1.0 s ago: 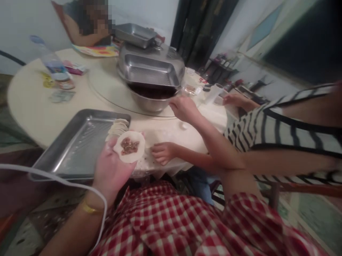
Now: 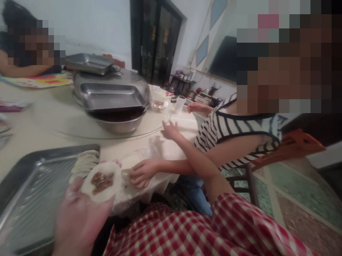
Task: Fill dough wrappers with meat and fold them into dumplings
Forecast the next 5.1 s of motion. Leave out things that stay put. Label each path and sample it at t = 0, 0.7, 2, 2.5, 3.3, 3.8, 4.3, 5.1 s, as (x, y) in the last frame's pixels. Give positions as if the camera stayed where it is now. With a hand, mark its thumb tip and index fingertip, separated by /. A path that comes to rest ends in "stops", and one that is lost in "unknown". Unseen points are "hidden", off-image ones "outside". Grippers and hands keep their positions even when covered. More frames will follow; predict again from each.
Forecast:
round dough wrapper with meat filling: hidden (104, 180) (105, 173) (123, 168) (129, 177) (130, 177) (129, 177) (123, 175)
right hand: (134, 174)/(134, 178) (127, 170)/(109, 156) (155, 147)/(150, 134) (165, 130)/(162, 128) (128, 180)/(113, 179) (142, 157)/(124, 160) (132, 143)/(124, 150) (150, 161)/(133, 155)

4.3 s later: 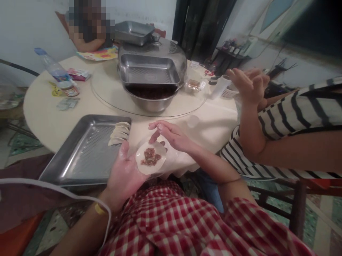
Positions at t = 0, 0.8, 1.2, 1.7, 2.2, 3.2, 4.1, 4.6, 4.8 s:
round dough wrapper with meat filling: (150, 157) (145, 153) (147, 154) (154, 152) (156, 149) (153, 153) (157, 151) (160, 156) (158, 158)
left hand: (129, 139)/(158, 138) (119, 136)/(150, 135) (123, 137)/(154, 136) (134, 137)/(160, 132) (134, 133)/(163, 131) (130, 135)/(159, 134) (139, 132)/(164, 133) (153, 139)/(170, 136) (160, 146)/(170, 144)
right hand: (157, 124)/(149, 129) (173, 149)/(157, 137) (171, 152)/(155, 137) (200, 110)/(195, 110) (199, 113)/(194, 112) (175, 152)/(162, 137) (163, 167)/(161, 160) (165, 169)/(159, 168) (163, 168)/(158, 165)

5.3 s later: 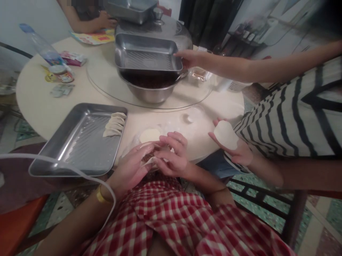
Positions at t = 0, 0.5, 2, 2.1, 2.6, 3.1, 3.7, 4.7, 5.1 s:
round dough wrapper with meat filling: (152, 159) (155, 151) (149, 149) (147, 150) (145, 153) (144, 154) (141, 151) (139, 155) (136, 154)
left hand: (156, 146)/(163, 144) (154, 140)/(164, 140) (142, 148)/(144, 145) (141, 150)/(143, 145) (140, 151)/(141, 149) (136, 153)/(137, 153) (133, 151)/(136, 153) (130, 155)/(135, 155) (126, 158)/(128, 160)
right hand: (154, 160)/(152, 157) (161, 145)/(161, 146) (155, 141)/(148, 142) (155, 142)/(147, 143) (148, 151)/(144, 147) (143, 157)/(140, 147) (141, 148)/(139, 146) (135, 156)/(136, 156) (138, 152)/(135, 150)

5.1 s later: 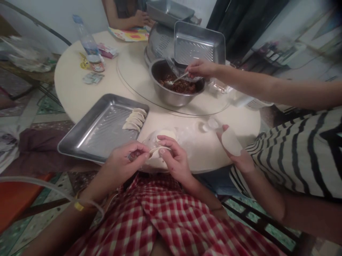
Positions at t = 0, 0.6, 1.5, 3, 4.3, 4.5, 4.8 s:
round dough wrapper with meat filling: (157, 152) (155, 153) (153, 153) (148, 150) (150, 144) (151, 149) (157, 148)
left hand: (148, 154)/(148, 156) (148, 151)/(148, 152) (145, 153)/(148, 154) (144, 152)/(145, 147) (148, 149)/(152, 147) (155, 151)/(157, 143) (152, 144)/(154, 144)
right hand: (160, 150)/(157, 148) (155, 153)/(151, 153) (152, 152)/(148, 153) (154, 153)/(145, 145) (158, 148)/(148, 135) (162, 145)/(150, 132) (165, 147)/(159, 132)

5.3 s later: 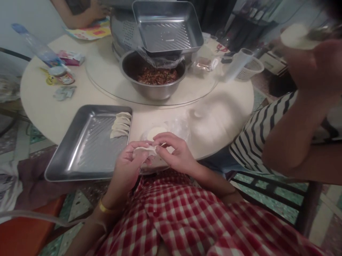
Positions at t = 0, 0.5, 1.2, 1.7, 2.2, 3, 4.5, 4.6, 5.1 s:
left hand: (149, 151)/(145, 148) (148, 146)/(142, 148) (150, 148)/(145, 145) (149, 148)/(144, 147) (155, 148)/(150, 149) (156, 147)/(150, 146) (159, 147)/(156, 143) stops
right hand: (157, 147)/(152, 146) (156, 152)/(154, 149) (153, 155)/(150, 155) (161, 146)/(158, 142) (157, 144)/(156, 147) (158, 146)/(154, 148) (164, 149)/(162, 149) stops

